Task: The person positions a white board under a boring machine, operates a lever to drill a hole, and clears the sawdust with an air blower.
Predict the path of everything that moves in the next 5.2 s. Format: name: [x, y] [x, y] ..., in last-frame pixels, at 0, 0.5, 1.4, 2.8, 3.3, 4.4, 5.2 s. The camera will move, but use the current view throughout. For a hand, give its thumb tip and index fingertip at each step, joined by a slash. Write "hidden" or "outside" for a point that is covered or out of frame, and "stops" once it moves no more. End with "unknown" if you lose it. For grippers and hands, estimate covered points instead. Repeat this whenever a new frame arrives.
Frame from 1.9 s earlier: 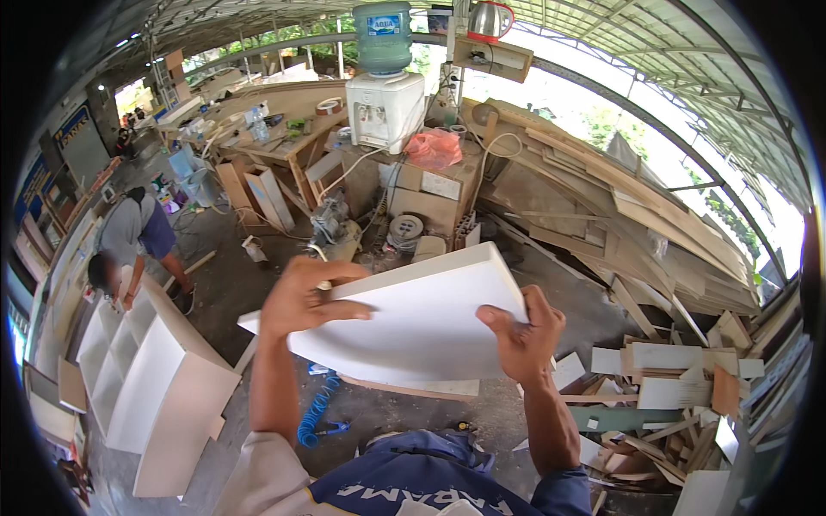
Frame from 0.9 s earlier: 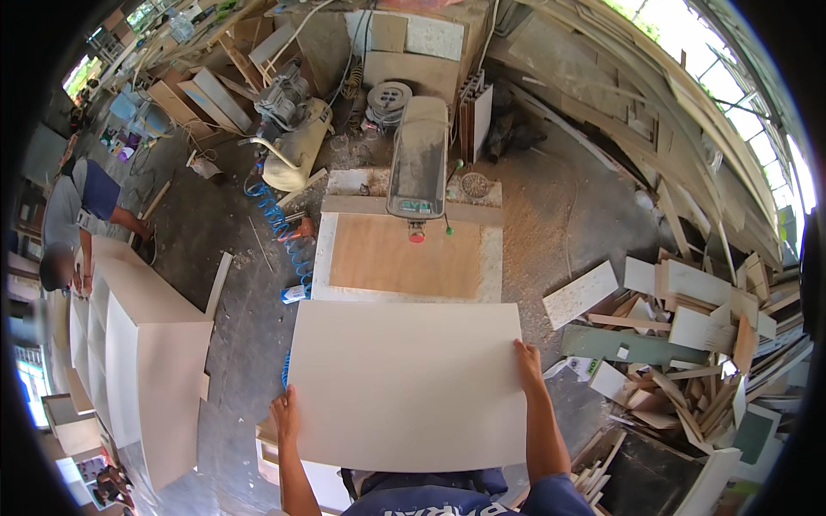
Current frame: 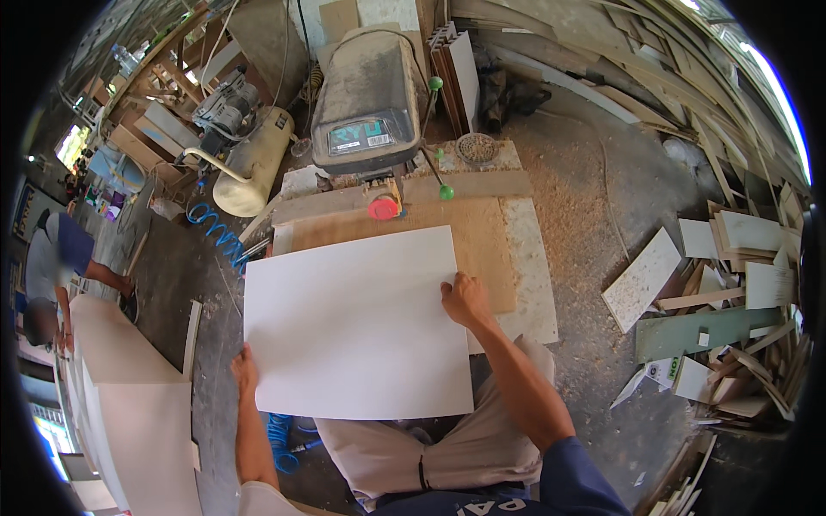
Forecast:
white rectangular board: [355, 326] [352, 320] [347, 317] [344, 290] stops
drill press feed lever with green knobs: [429, 144] [429, 144] [434, 142] [427, 148] [419, 150] [409, 152] [421, 142]
left hand: [246, 342]/[245, 347] [246, 331]/[247, 340] [345, 420]/[331, 372] [320, 375]/[330, 329] [320, 377]/[327, 331] [313, 375]/[319, 330] [369, 289]/[344, 262]
right hand: [443, 284]/[457, 284] [443, 277]/[455, 279] [449, 139]/[427, 108] [433, 183]/[440, 196] [437, 187]/[436, 193] [428, 187]/[432, 193] [455, 171]/[452, 172]

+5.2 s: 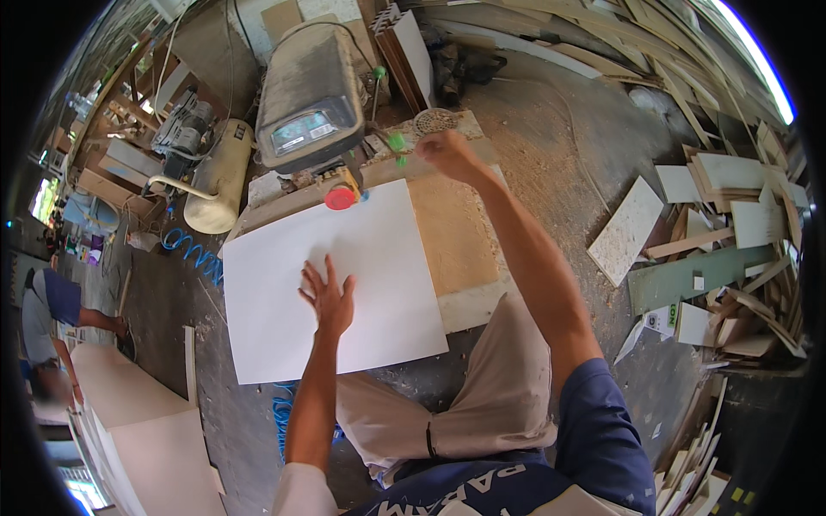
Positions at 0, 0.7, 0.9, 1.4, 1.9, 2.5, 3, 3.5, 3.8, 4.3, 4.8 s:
drill press feed lever with green knobs: [382, 129] [397, 122] [398, 109] [403, 108] [403, 109] [408, 108] [396, 119] [386, 125] [383, 123] [383, 125] [373, 126]
right hand: [419, 151]/[417, 153] [381, 55]/[367, 69] [386, 58]/[375, 70] [391, 60]/[379, 73] [393, 65]/[382, 75] [399, 69]/[387, 76] [391, 76]/[382, 84] [383, 80]/[375, 88] [377, 80]/[375, 89] [374, 66]/[374, 80] [371, 82]/[370, 96]

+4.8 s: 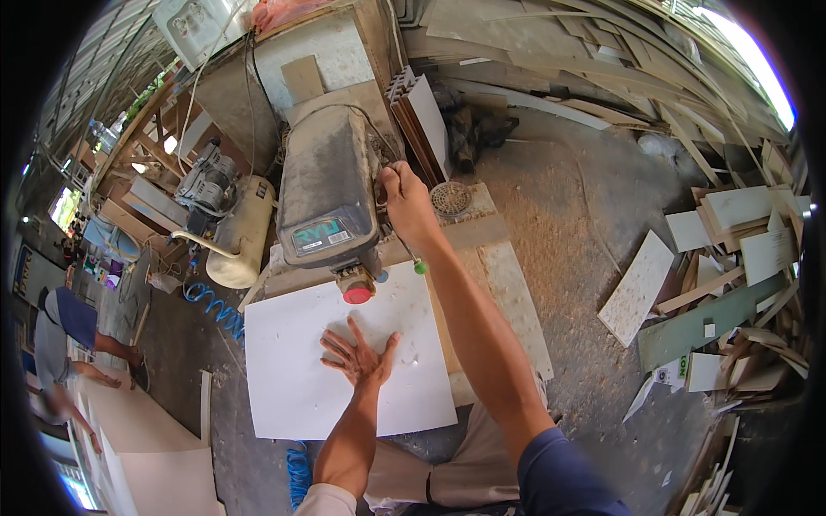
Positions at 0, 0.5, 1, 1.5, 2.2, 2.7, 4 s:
left hand: [399, 338]/[346, 321] [395, 337]/[344, 322] [377, 335]/[342, 322] unknown
right hand: [387, 168]/[386, 181] [383, 176]/[384, 180] [385, 178]/[384, 180] [385, 180]/[384, 182] [382, 150]/[384, 155] [386, 171]/[386, 176] [387, 176]/[387, 178]

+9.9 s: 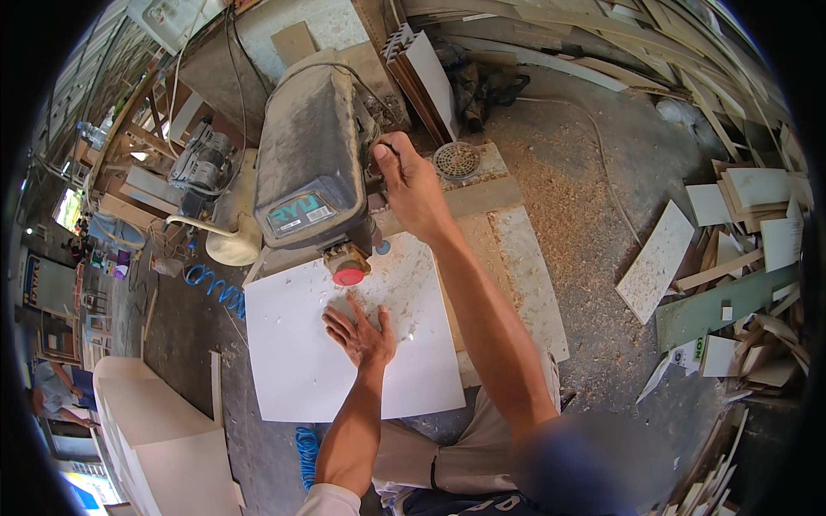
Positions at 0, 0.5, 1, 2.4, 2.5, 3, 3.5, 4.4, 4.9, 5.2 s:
right hand: [378, 149]/[378, 150] [378, 148]/[378, 152] [379, 150]/[378, 156] [383, 163]/[381, 163] [383, 165]/[381, 163] [385, 166]/[382, 166] [385, 172]/[383, 170] [385, 179]/[383, 177] [387, 184]/[384, 181] [388, 186]/[384, 185]

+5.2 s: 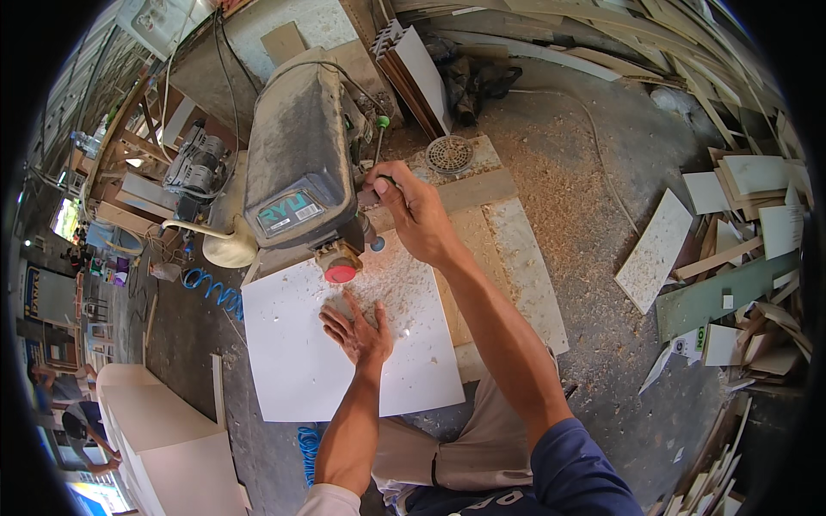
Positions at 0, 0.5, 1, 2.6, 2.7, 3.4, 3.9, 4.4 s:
right hand: [377, 182]/[373, 182] [379, 185]/[374, 184] [382, 191]/[375, 192] [391, 204]/[380, 201] [391, 205]/[381, 202] [394, 211]/[382, 207] [394, 214]/[383, 211] [396, 217]/[385, 213]

